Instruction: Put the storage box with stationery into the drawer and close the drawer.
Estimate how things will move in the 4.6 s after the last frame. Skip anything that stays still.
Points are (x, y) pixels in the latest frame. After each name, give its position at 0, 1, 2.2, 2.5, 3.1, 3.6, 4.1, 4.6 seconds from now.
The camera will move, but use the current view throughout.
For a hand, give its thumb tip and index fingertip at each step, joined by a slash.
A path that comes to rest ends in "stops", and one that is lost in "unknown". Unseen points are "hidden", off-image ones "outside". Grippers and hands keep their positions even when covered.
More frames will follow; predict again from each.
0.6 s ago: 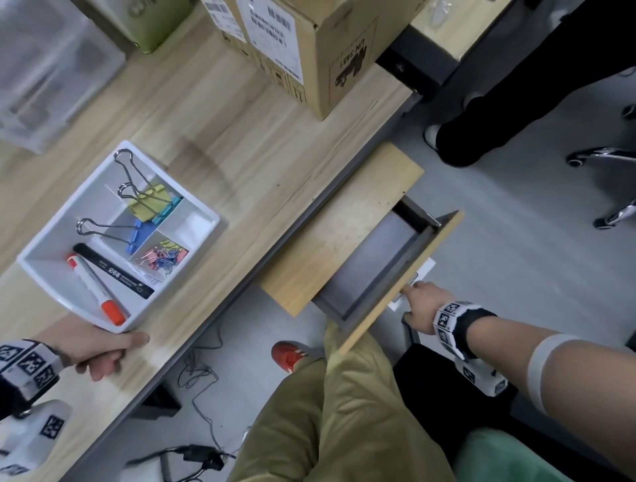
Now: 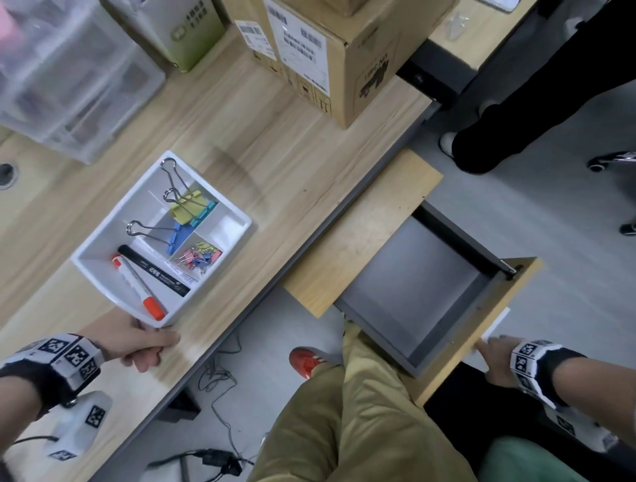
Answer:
white storage box with stationery: (162, 240) (230, 236) (420, 285) (412, 288) (413, 293) (421, 293) (421, 293) hidden
gray drawer with wooden front: (435, 293) (423, 307) (423, 307) (423, 307) (423, 307) (422, 300) (398, 280) (381, 250)
left hand: (176, 342)/(154, 357) (146, 246)/(141, 249) (368, 299)/(368, 302) (362, 306)/(357, 286) (356, 313)/(356, 307) (360, 294)/(345, 297) (327, 306)/(317, 264) (320, 312)/(319, 262)
right hand: (485, 373)/(480, 351) (311, 209)/(309, 221) (484, 284)/(477, 278) (468, 286)/(462, 280) (463, 289)/(458, 287) (510, 295)/(489, 320) (472, 256)/(438, 276) (423, 214)/(385, 235)

